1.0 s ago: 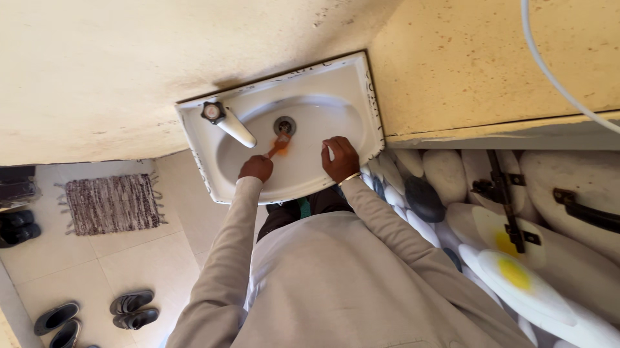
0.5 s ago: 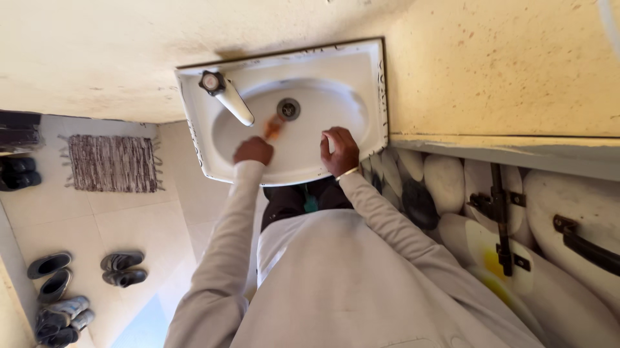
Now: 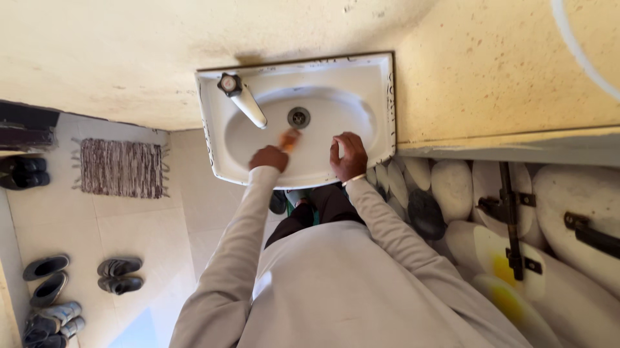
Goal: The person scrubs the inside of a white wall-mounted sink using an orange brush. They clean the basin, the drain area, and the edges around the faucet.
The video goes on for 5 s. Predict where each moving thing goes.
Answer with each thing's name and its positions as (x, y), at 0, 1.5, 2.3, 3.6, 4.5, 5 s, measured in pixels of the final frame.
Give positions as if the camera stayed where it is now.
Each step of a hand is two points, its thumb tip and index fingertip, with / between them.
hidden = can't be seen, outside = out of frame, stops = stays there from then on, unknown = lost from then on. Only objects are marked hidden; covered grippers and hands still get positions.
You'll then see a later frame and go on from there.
orange scrub brush: (289, 141) (268, 171) (256, 175) (216, 84) (219, 91) (225, 143)
left hand: (280, 153)/(278, 155) (263, 201)/(263, 202) (243, 212)/(243, 210) (217, 113)/(220, 112) (227, 123)/(229, 129) (225, 171)/(230, 176)

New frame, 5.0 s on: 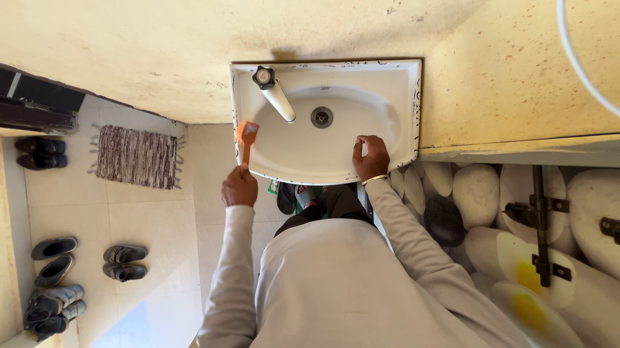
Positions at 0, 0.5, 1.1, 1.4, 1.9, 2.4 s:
orange scrub brush: (247, 139) (257, 154) (277, 162) (297, 165) (362, 131) (323, 133)
left hand: (245, 167)/(249, 172) (255, 183)/(258, 190) (275, 191)/(278, 190) (298, 190)/(306, 195) (298, 197)/(300, 193) (296, 192)/(289, 184)
right hand: (359, 141)/(359, 139) (360, 141)/(361, 140) (322, 172)/(323, 171) (293, 184)/(297, 188) (368, 141)/(366, 142) (334, 140)/(327, 134)

